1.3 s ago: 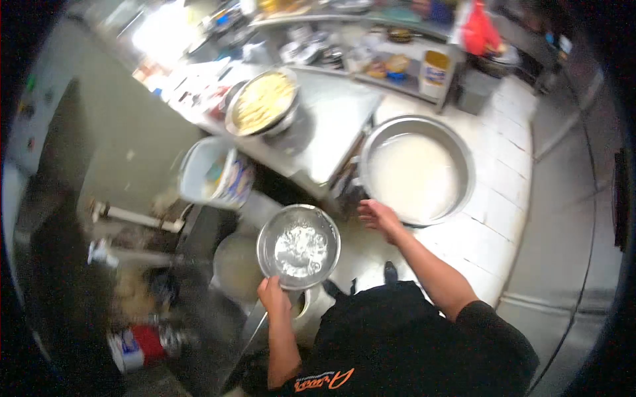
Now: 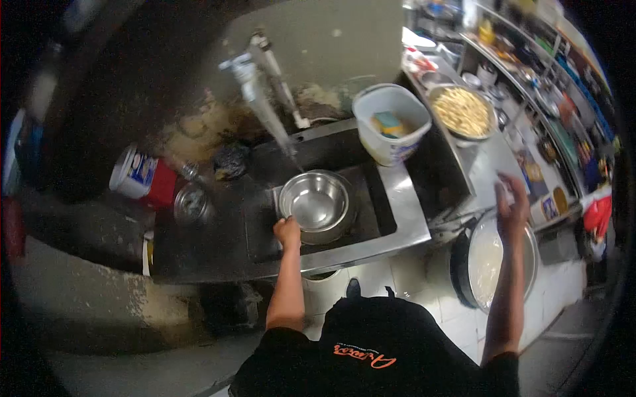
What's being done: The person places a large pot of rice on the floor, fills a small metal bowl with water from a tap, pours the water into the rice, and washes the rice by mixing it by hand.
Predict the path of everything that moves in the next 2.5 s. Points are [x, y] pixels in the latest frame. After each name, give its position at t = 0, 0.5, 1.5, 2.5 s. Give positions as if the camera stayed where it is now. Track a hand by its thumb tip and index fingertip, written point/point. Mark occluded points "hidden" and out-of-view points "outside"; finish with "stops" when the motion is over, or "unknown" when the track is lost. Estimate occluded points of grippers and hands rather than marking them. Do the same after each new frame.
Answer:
small metal bowl: [314, 201] [290, 179] [300, 188] [312, 201]
left hand: [291, 218]/[292, 222] [273, 200]/[276, 205] [283, 204]/[283, 209] [290, 216]/[292, 216]
right hand: [501, 186]/[502, 173] [220, 78]/[214, 68] [232, 66]/[234, 53] [273, 74]/[269, 60]

